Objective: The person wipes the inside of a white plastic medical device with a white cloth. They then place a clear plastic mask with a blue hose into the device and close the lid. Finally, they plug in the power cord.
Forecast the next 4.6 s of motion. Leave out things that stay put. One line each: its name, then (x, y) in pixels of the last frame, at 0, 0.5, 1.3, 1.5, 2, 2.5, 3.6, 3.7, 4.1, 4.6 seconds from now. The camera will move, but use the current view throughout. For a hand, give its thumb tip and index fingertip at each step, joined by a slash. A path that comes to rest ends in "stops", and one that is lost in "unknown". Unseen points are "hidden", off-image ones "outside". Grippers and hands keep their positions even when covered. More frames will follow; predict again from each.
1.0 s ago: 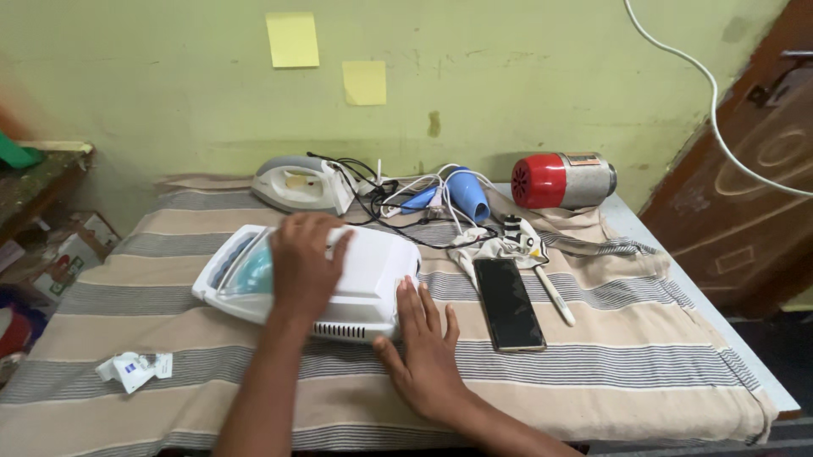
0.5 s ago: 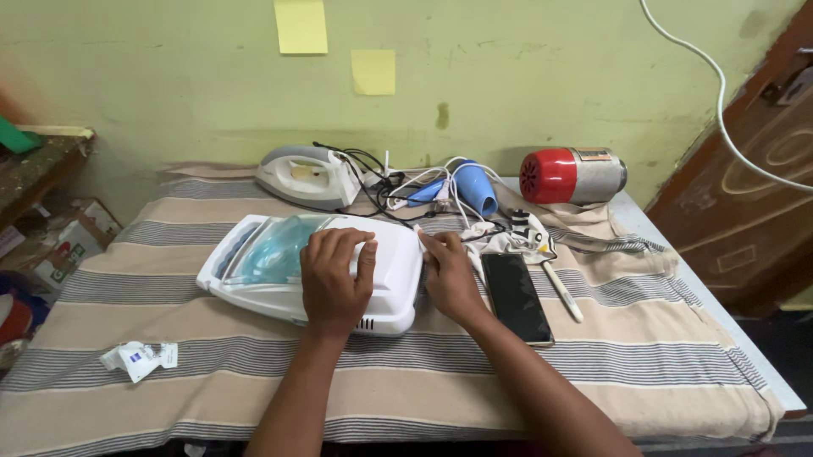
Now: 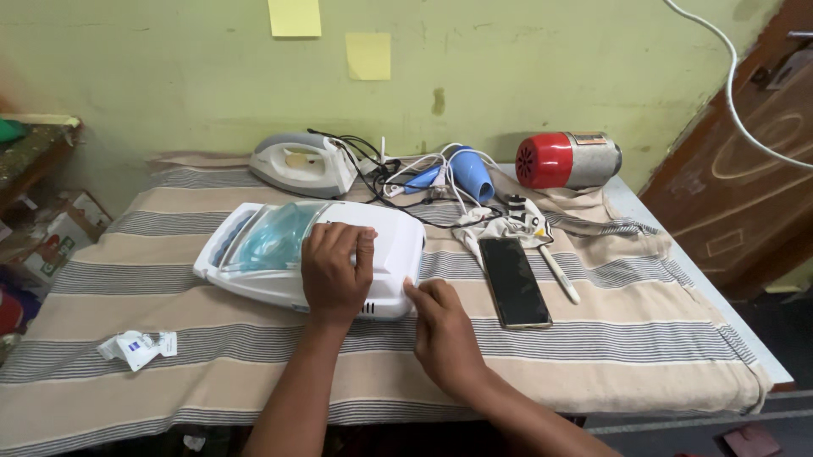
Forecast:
white power cord with plug: hidden hidden hidden (426, 293) (428, 289) (435, 289) (452, 276) (447, 269) (452, 267) (460, 244)
right hand: (422, 313)/(407, 288) (428, 274)/(414, 248) (426, 296)/(412, 272) (420, 296)/(404, 275) (417, 298)/(412, 279) (421, 291)/(417, 278) (468, 286)/(451, 250) (453, 287)/(447, 250) (456, 281)/(465, 261) (492, 246)/(515, 229)

